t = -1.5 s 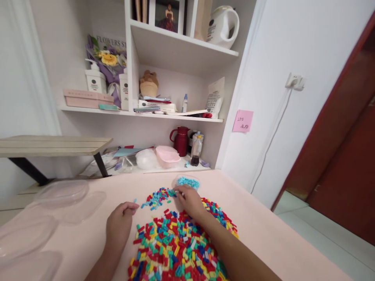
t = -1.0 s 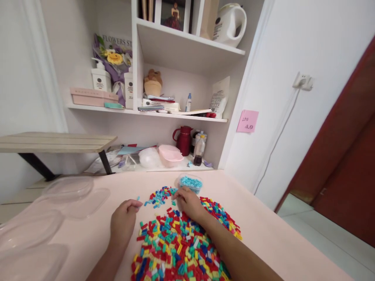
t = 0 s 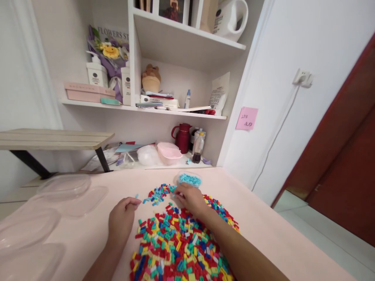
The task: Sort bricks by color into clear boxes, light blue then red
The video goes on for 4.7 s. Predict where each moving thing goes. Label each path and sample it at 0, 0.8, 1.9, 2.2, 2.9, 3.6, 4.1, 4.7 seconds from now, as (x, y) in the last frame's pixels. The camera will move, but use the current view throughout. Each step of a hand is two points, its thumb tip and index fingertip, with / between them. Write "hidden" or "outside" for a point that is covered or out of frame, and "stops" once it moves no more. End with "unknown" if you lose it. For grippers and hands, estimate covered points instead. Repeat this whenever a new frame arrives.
light blue brick: hidden hidden (169, 200) (170, 201) (200, 173) hidden hidden hidden
left hand: (132, 207)/(139, 204) (133, 206)/(140, 204) (133, 207)/(141, 204) (133, 207)/(141, 205) (134, 206)/(141, 204) (137, 207)/(149, 203) (138, 207)/(151, 204) (138, 205)/(147, 205)
right hand: (178, 195)/(174, 195) (170, 201)/(161, 198) (171, 202)/(165, 202) (171, 206)/(169, 205) (202, 175)/(198, 170) (171, 199)/(165, 197) (168, 199)/(162, 198) (172, 195)/(163, 194)

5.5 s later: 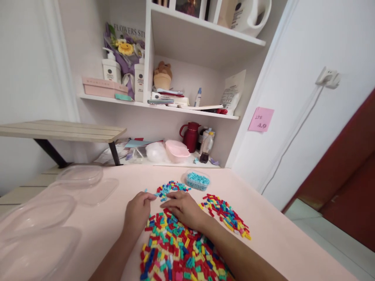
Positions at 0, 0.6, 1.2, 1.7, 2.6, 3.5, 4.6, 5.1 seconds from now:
left hand: (146, 200)/(155, 200) (145, 200)/(153, 199) (141, 199)/(149, 197) (140, 199)/(148, 197) (136, 198)/(144, 194) (141, 197)/(148, 188) (145, 201)/(156, 199) (144, 203)/(157, 201)
right hand: (169, 209)/(161, 208) (173, 201)/(166, 202) (174, 202)/(169, 201) (174, 200)/(169, 201) (177, 197)/(170, 192) (175, 201)/(169, 188) (176, 199)/(168, 197) (175, 200)/(166, 201)

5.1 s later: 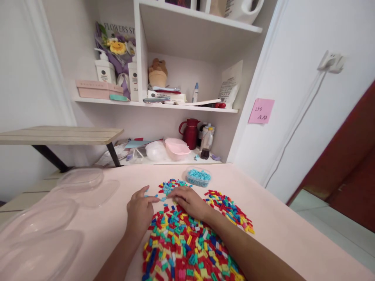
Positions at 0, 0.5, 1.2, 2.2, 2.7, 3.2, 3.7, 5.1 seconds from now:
light blue brick: hidden hidden hidden (179, 189) (184, 188) (183, 191) (202, 174) hidden
right hand: (176, 199)/(167, 200) (175, 202)/(166, 204) (175, 201)/(166, 202) (181, 186)/(176, 190) (188, 188)/(182, 185) (186, 193)/(183, 194) (204, 174)/(201, 173) (184, 194)/(179, 192)

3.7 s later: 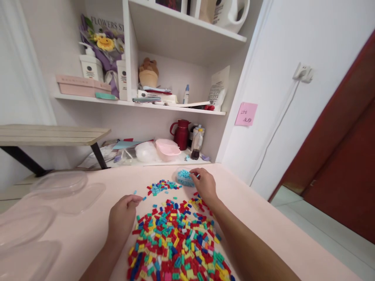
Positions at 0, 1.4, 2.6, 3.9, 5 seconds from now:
light blue brick: hidden (170, 190) (183, 180) hidden hidden
left hand: (133, 203)/(141, 200) (134, 204)/(142, 201) (132, 204)/(140, 201) (137, 206)/(139, 191) (136, 209)/(152, 201)
right hand: (193, 174)/(190, 173) (174, 195)/(168, 193) (188, 180)/(182, 181) (170, 197)/(165, 199) (163, 204)/(152, 198)

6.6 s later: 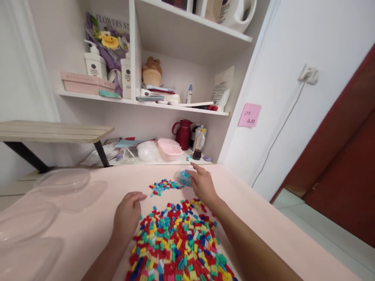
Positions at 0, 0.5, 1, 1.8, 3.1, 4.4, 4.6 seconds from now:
left hand: (134, 201)/(146, 198) (141, 211)/(154, 196) (141, 208)/(154, 197) (142, 206)/(153, 197) stops
right hand: (192, 177)/(185, 172) (171, 197)/(162, 185) (171, 194)/(165, 192) (173, 196)/(169, 196) (167, 199)/(163, 197) (171, 190)/(163, 190) (162, 202)/(154, 195)

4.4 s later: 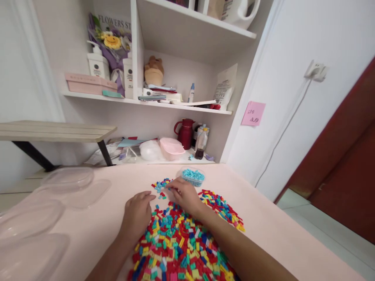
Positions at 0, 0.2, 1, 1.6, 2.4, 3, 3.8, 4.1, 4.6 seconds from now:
light blue brick: hidden hidden (173, 190) (200, 167) hidden hidden hidden hidden hidden
light blue brick: hidden hidden hidden hidden (184, 194) (199, 171) hidden hidden hidden
right hand: (173, 189)/(165, 188) (165, 201)/(156, 194) (174, 190)/(171, 191) (203, 169)/(198, 166) (191, 198)/(186, 198) (199, 171)/(197, 167) (162, 189)/(162, 178) (164, 196)/(162, 188) (184, 192)/(178, 190)

